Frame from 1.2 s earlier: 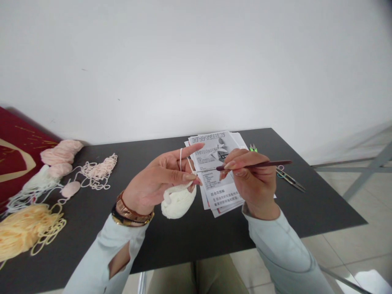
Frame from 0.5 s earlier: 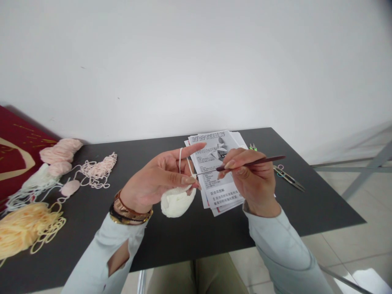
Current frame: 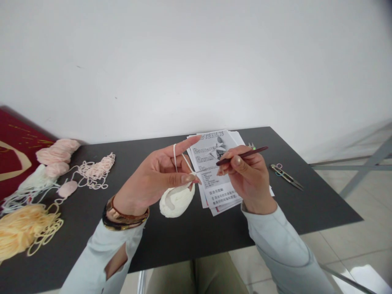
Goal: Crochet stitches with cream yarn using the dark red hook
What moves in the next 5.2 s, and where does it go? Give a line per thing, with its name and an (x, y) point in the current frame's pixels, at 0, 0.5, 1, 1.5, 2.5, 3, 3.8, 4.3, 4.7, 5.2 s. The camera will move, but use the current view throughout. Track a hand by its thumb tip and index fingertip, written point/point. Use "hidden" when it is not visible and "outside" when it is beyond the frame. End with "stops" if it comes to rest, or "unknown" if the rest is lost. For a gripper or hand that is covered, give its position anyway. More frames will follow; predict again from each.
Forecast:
dark red crochet hook: (235, 158) (237, 159) (228, 157) (218, 176) (237, 162) (235, 158) (226, 154) (235, 154) (242, 154) (248, 157)
cream crochet strip with working yarn: (191, 180) (192, 180) (200, 174) (195, 172) (190, 174) (195, 180) (201, 180) (200, 185) stops
left hand: (196, 177)/(204, 141) (198, 174)/(200, 136) (207, 170)/(195, 127) (204, 161)/(197, 138) (194, 170)/(198, 131) (199, 176)/(205, 139) (212, 173)/(209, 144) (213, 174)/(209, 143) (211, 174)/(209, 143) (210, 174)/(207, 144)
right hand: (233, 156)/(229, 156) (233, 158)/(230, 156) (224, 154)/(219, 151) (213, 176)/(204, 168) (232, 162)/(232, 158) (235, 155)/(230, 155) (227, 148)/(221, 152) (236, 148)/(229, 154) (241, 150)/(235, 155) (243, 155)/(236, 158)

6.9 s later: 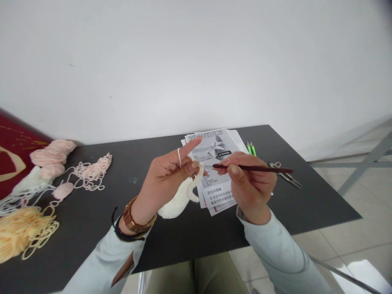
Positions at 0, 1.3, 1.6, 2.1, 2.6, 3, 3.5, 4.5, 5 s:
dark red crochet hook: (244, 167) (233, 164) (226, 164) (225, 173) (226, 162) (225, 174) (218, 180) (244, 163) (228, 156)
cream crochet strip with working yarn: (197, 179) (197, 145) (196, 150) (188, 173) (192, 171) (190, 173) (192, 169) (190, 177) (192, 171)
left hand: (199, 164)/(199, 139) (194, 161)/(187, 129) (194, 165)/(187, 129) (195, 160)/(192, 134) (197, 162)/(171, 122) (199, 160)/(184, 135) (196, 160)/(167, 125) (195, 172)/(193, 131) (196, 167)/(198, 137)
right hand: (231, 167)/(231, 163) (226, 165)/(225, 162) (221, 167)/(219, 162) (216, 174)/(211, 170) (223, 162)/(221, 157) (210, 173)/(207, 167) (210, 180)/(204, 169) (237, 163)/(232, 160) (227, 149)/(220, 152)

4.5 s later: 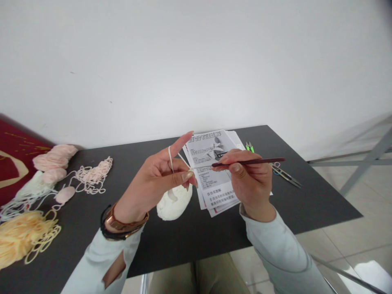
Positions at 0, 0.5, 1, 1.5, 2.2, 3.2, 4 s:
dark red crochet hook: (239, 163) (224, 157) (224, 156) (213, 182) (231, 163) (216, 158) (222, 156)
cream crochet strip with working yarn: (188, 178) (190, 172) (197, 173) (191, 175) (184, 172) (188, 179) (194, 180)
left hand: (192, 173)/(190, 133) (194, 169)/(195, 140) (201, 169)/(197, 142) (198, 163)/(192, 141) (189, 168)/(195, 135) (193, 176)/(200, 145) (202, 181)/(212, 154)
right hand: (232, 164)/(228, 161) (223, 150)/(217, 153) (220, 151)/(214, 151) (211, 180)/(199, 175) (226, 163)/(223, 158) (219, 152)/(214, 154) (223, 150)/(217, 155)

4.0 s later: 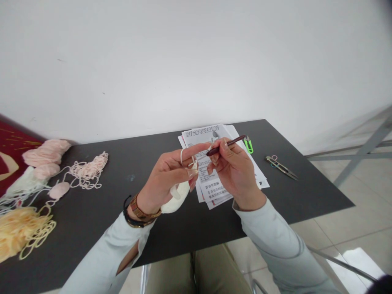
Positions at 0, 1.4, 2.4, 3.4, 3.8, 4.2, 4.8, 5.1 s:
dark red crochet hook: (220, 147) (244, 157) (230, 172) (223, 160) (223, 157) (216, 156) (216, 177) (218, 176)
cream crochet strip with working yarn: (192, 171) (189, 175) (187, 167) (189, 158) (187, 159) (183, 167) (184, 166) (187, 157)
left hand: (201, 173)/(210, 146) (199, 174)/(207, 146) (196, 166)/(200, 142) (193, 156)/(185, 132) (192, 158)/(180, 124) (193, 161)/(183, 125) (190, 154)/(180, 128) (191, 156)/(181, 127)
right hand: (221, 141)/(216, 147) (234, 157)/(227, 159) (211, 173)/(205, 171) (215, 161)/(219, 154) (218, 157)/(218, 151) (215, 155)/(212, 149) (208, 175)/(202, 170) (208, 174)/(202, 166)

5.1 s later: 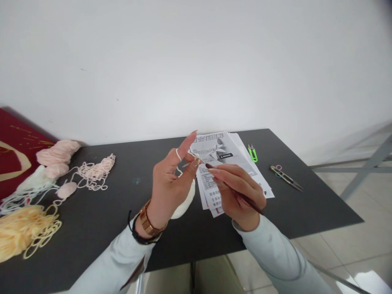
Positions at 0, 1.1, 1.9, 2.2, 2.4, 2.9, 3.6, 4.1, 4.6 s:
dark red crochet hook: (227, 183) (246, 166) (243, 181) (249, 175) (249, 170) (241, 165) (248, 165) (240, 166) (250, 181)
cream crochet strip with working yarn: (197, 163) (199, 177) (196, 164) (198, 168) (201, 175) (203, 188) (207, 180) (206, 189) (200, 187)
left hand: (200, 163)/(192, 135) (203, 176)/(211, 148) (197, 165)/(192, 134) (195, 169)/(203, 142) (201, 176)/(209, 150) (208, 192)/(220, 165) (206, 181)/(216, 154) (210, 192)/(220, 179) (205, 189)/(216, 162)
right hand: (216, 180)/(213, 172) (244, 164)/(237, 164) (223, 177)/(227, 168) (232, 171)/(232, 168) (241, 165)/(235, 170) (242, 150)/(238, 166) (243, 155)/(243, 170) (238, 151)/(241, 168) (237, 173)/(238, 183)

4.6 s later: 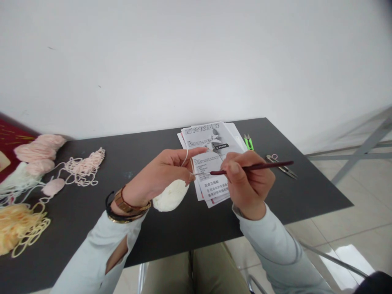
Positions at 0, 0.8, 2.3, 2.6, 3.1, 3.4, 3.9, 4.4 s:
dark red crochet hook: (243, 169) (231, 151) (236, 173) (229, 181) (203, 193) (229, 174) (228, 148) (224, 150)
cream crochet strip with working yarn: (192, 178) (195, 175) (190, 155) (189, 156) (194, 162) (196, 165) (202, 174) (203, 177)
left hand: (197, 180)/(209, 152) (200, 178)/(196, 177) (188, 154)/(188, 128) (185, 156)/(185, 129) (184, 157)/(192, 150) (191, 165)/(204, 146) (199, 173)/(214, 157) (204, 177)/(202, 181)
right hand: (229, 161)/(231, 172) (228, 135)/(234, 154) (226, 168)/(221, 173) (211, 172)/(211, 174) (189, 185)/(194, 192) (213, 168)/(218, 179) (220, 137)/(227, 153) (219, 135)/(226, 149)

